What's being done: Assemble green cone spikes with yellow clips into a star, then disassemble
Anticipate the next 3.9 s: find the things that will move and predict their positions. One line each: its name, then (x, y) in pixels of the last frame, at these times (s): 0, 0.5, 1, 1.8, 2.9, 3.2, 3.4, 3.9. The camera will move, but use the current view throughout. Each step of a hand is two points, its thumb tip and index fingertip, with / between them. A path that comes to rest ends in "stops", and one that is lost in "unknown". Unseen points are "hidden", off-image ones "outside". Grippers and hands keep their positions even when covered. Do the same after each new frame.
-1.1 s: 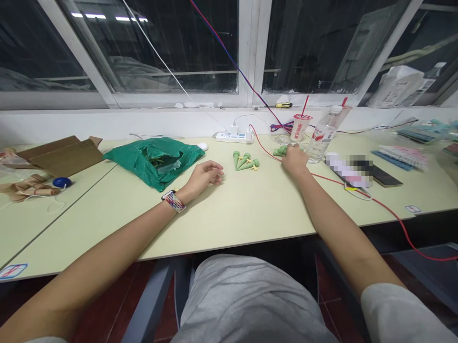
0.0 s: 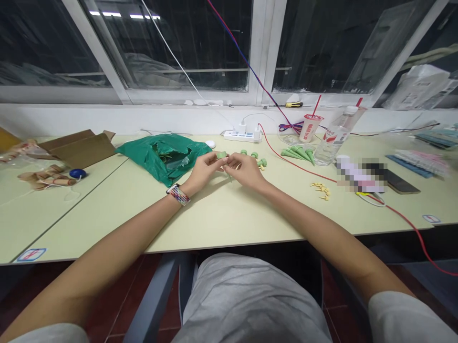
green cone spike: (223, 155) (185, 148) (190, 146) (204, 153) (222, 169) stops
yellow clip: hidden hidden hidden (220, 175) (229, 165) stops
left hand: (229, 159)/(227, 160) (188, 138)/(181, 139) (193, 138)/(187, 142) (206, 153)/(205, 145) (225, 168)/(222, 160) (225, 167)/(216, 160) (227, 170)/(218, 159) (229, 172)/(219, 160)
right hand: (225, 164)/(226, 164) (196, 194)/(189, 198) (203, 188)/(197, 189) (222, 177)/(219, 178) (232, 167)/(228, 168) (228, 164)/(227, 164) (225, 165)/(227, 166) (224, 166)/(228, 167)

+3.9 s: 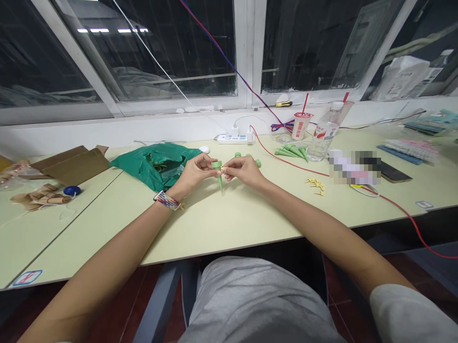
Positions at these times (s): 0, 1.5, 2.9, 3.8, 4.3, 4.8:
left hand: (223, 176)/(213, 165) (223, 171)/(222, 164) (223, 170)/(220, 164) (226, 171)/(223, 164) stops
right hand: (217, 172)/(223, 171) (227, 172)/(228, 176) (235, 168)/(231, 169) (227, 166)/(231, 177) (230, 166)/(233, 176) (227, 171)/(232, 177)

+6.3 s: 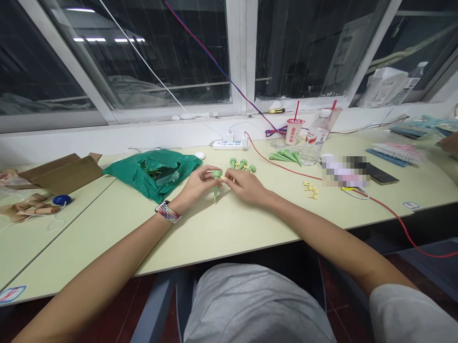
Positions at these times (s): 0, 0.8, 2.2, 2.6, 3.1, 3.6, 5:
green cone spike: (216, 183) (216, 181) (233, 189) (246, 184) (246, 178) stops
yellow clip: (221, 181) hidden (233, 195) (250, 187) (250, 182) stops
small yellow pin: (225, 179) hidden (234, 199) (250, 190) (249, 185) stops
left hand: (227, 182)/(222, 172) (228, 181)/(222, 172) (231, 191)/(231, 184) (225, 185)/(225, 182) stops
right hand: (223, 180)/(228, 184) (221, 178)/(228, 184) (239, 192)/(236, 187) (255, 186)/(257, 182) (254, 181)/(256, 178) (255, 180)/(257, 178) (295, 162)/(292, 159)

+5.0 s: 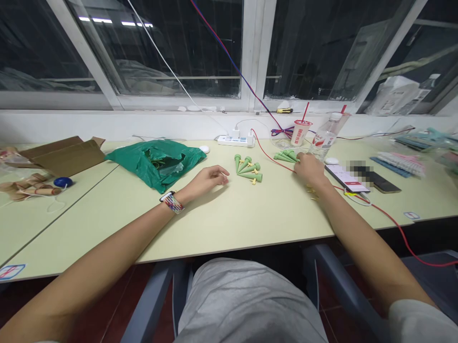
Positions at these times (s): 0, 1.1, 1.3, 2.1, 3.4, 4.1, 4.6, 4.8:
green cone spike: (294, 155) (301, 157) (301, 151) (195, 151) (210, 164) (220, 174) stops
yellow clip: hidden hidden hidden (206, 189) (223, 181) (226, 171) (226, 173) (227, 175)
left hand: (228, 179)/(229, 177) (229, 178)/(229, 177) (229, 177)/(228, 176) (199, 148)/(195, 152) (212, 164)/(212, 152) (221, 173)/(224, 163) (223, 173)/(219, 168) (223, 174)/(216, 172)
right hand: (300, 164)/(297, 160) (307, 165)/(305, 162) (307, 160)/(303, 159) (205, 191)/(202, 190) (226, 182)/(221, 182) (230, 172)/(228, 173) (225, 170)/(229, 169) (225, 172)/(229, 170)

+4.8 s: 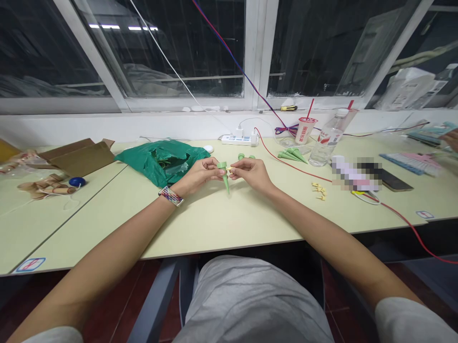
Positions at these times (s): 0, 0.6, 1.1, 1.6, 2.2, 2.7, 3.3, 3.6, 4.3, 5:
small yellow pin: hidden hidden hidden hidden hidden hidden (247, 168) (236, 168) (236, 174) (235, 174)
left hand: (226, 173)/(219, 171) (229, 178)/(219, 175) (229, 176)/(223, 173) (230, 168)/(223, 164) (230, 169)/(222, 165) (232, 175)/(226, 168) (235, 175)/(228, 169) (235, 175)/(229, 169) (236, 177)/(229, 171) (234, 178)/(232, 175)
right hand: (227, 170)/(232, 169) (225, 176)/(230, 174) (225, 174)/(231, 172) (313, 177)/(312, 179) (308, 179)/(308, 179) (309, 180)/(308, 181) (252, 171)/(251, 169) (234, 171)/(234, 169) (236, 171)/(244, 179) (237, 174)/(237, 178)

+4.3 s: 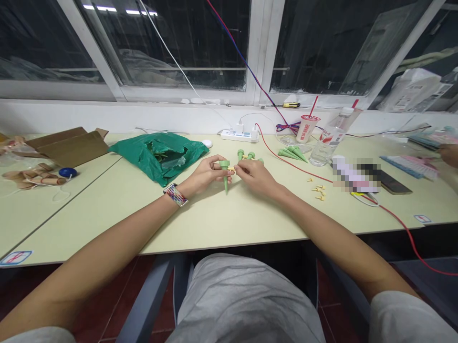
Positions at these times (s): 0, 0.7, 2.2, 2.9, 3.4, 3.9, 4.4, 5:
green cone spike: (225, 173) (226, 174) (229, 174) (225, 175) (226, 174) (226, 172) (227, 172) (232, 189)
yellow clip: (230, 171) (230, 172) (234, 171) (231, 172) (232, 173) (232, 175) (232, 176) (230, 194)
small yellow pin: (234, 171) (234, 171) (236, 172) (235, 172) (235, 174) (235, 176) (235, 178) (229, 198)
left hand: (235, 175)/(228, 167) (233, 175)/(230, 172) (239, 177)/(234, 168) (237, 176)/(233, 173) (238, 177)/(234, 173) (238, 176)/(234, 171) (234, 176)/(238, 167) (230, 193)/(238, 196)
right hand: (234, 168)/(242, 177) (235, 171)/(235, 175) (237, 167)/(243, 179) (234, 175)/(240, 181) (232, 175)/(236, 182) (232, 173)/(237, 180) (231, 173)/(236, 182) (241, 193)/(233, 189)

